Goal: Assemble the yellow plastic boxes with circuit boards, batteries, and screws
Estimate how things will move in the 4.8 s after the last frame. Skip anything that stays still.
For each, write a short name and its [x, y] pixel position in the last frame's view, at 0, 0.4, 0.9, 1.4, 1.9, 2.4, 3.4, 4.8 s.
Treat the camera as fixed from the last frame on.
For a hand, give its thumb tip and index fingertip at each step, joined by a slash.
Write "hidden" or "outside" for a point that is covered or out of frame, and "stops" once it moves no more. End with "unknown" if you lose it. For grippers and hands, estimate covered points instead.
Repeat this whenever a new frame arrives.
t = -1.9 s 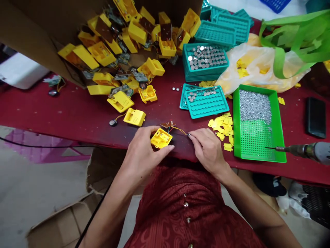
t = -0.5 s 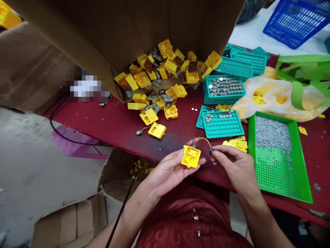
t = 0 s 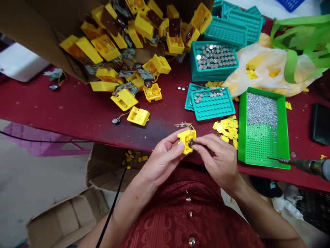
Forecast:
yellow plastic box: [186, 141] [186, 141] [182, 142] [187, 154] [182, 166] [159, 153] [166, 153] [168, 155]
small circuit board: [181, 125] [186, 126] [184, 128] [193, 136] [193, 145] [163, 164] [168, 160] [173, 158]
small round wired speaker: [191, 143] [189, 144] [190, 150] [191, 157] [186, 172] [163, 156] hidden hidden
left hand: [188, 143]/[188, 129] [190, 145]/[190, 129] [193, 143]/[188, 133] [202, 159]/[197, 143] [195, 176]/[194, 157] [158, 154]/[168, 141] [170, 155]/[173, 142] [175, 168]/[174, 142]
right hand: [195, 145]/[191, 143] [194, 146]/[189, 148] [204, 144]/[197, 137] [203, 142]/[199, 134] [200, 136]/[192, 143] [174, 164]/[166, 166] [178, 155]/[171, 159] [180, 155]/[175, 157]

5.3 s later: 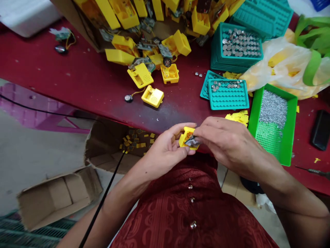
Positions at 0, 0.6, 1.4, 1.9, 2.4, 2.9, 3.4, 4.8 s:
yellow plastic box: [189, 138] [191, 136] [193, 136] [192, 136] [198, 136] [195, 136] [195, 136] [221, 136]
small circuit board: [192, 142] [193, 140] [193, 136] [194, 138] [199, 136] [196, 137] [197, 137] [221, 136]
left hand: [198, 151]/[199, 127] [199, 147]/[196, 129] [199, 138]/[197, 125] [196, 137]/[193, 127] [201, 134]/[199, 124] [198, 131]/[198, 127] [198, 135]/[197, 125] [227, 134]/[222, 126]
right hand: [201, 137]/[194, 141] [199, 134]/[195, 139] [203, 138]/[198, 135] [203, 138]/[197, 138] [207, 135]/[205, 135] [206, 135]/[202, 140] [206, 137]/[203, 140] unknown

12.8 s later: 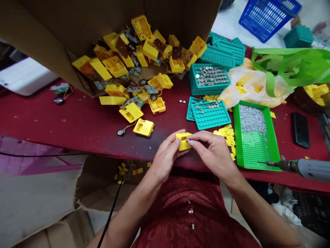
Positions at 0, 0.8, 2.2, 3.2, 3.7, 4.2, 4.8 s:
yellow plastic box: [184, 141] [187, 143] [187, 139] [192, 147] [198, 149] [200, 151] [196, 147]
silver button battery: [187, 140] hidden [185, 137] [190, 143] [197, 146] [198, 147] [195, 144]
left hand: [183, 137]/[186, 132] [190, 140]/[191, 133] [191, 140]/[187, 130] [199, 147]/[196, 138] [205, 149]/[201, 139] [208, 152]/[202, 143] [205, 148]/[198, 137]
right hand: [190, 141]/[184, 141] [191, 139]/[189, 140] [198, 131]/[195, 133] [212, 137]/[214, 139] [208, 148]/[202, 149] [209, 146]/[209, 150] [226, 135]/[221, 135]

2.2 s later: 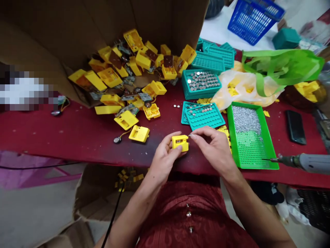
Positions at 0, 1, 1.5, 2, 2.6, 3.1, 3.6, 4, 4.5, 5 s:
yellow plastic box: [180, 143] [185, 151] [192, 152] [194, 154] [190, 150] [198, 153] [198, 153] [199, 152] [198, 153] [197, 154]
small yellow battery cover: hidden hidden hidden hidden hidden [227, 156] [225, 154] [224, 154] [223, 151] [223, 142]
silver button battery: [179, 141] [183, 147] [191, 149] [192, 151] [188, 147] [197, 151] stops
left hand: [184, 144]/[180, 134] [192, 150]/[190, 142] [199, 152]/[194, 143] [202, 155]/[196, 146] [198, 151]/[192, 141] [206, 155]/[200, 146] stops
right hand: [191, 134]/[188, 136] [204, 140]/[206, 141] [201, 150]/[196, 152] [203, 149]/[203, 152] [220, 137]/[215, 136] [234, 160]/[228, 158] [229, 160]/[227, 152] [223, 158]/[228, 146] [226, 152]/[220, 150] [224, 142]/[219, 144]

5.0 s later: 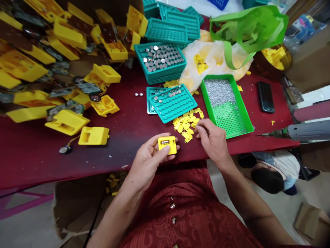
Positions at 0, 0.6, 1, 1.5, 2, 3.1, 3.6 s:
yellow plastic box: [167, 145] [165, 147] [166, 145] [166, 146] [164, 151] [183, 145] [185, 143]
grey electric screwdriver: [304, 132] [304, 132] [304, 132] [304, 132] [304, 132] hidden [312, 78]
small yellow battery cover: [196, 127] [174, 143] [168, 145] [168, 144] [164, 147] [183, 142] [183, 141]
left hand: [175, 145]/[171, 136] [171, 147]/[166, 135] [170, 147]/[167, 133] [169, 149]/[169, 135] [164, 145]/[168, 139] [193, 148]/[184, 136] [195, 145]/[184, 135]
right hand: [197, 126]/[193, 129] [178, 140]/[177, 139] [171, 144]/[170, 144] [172, 145]/[171, 146] [170, 143]/[172, 140] unknown

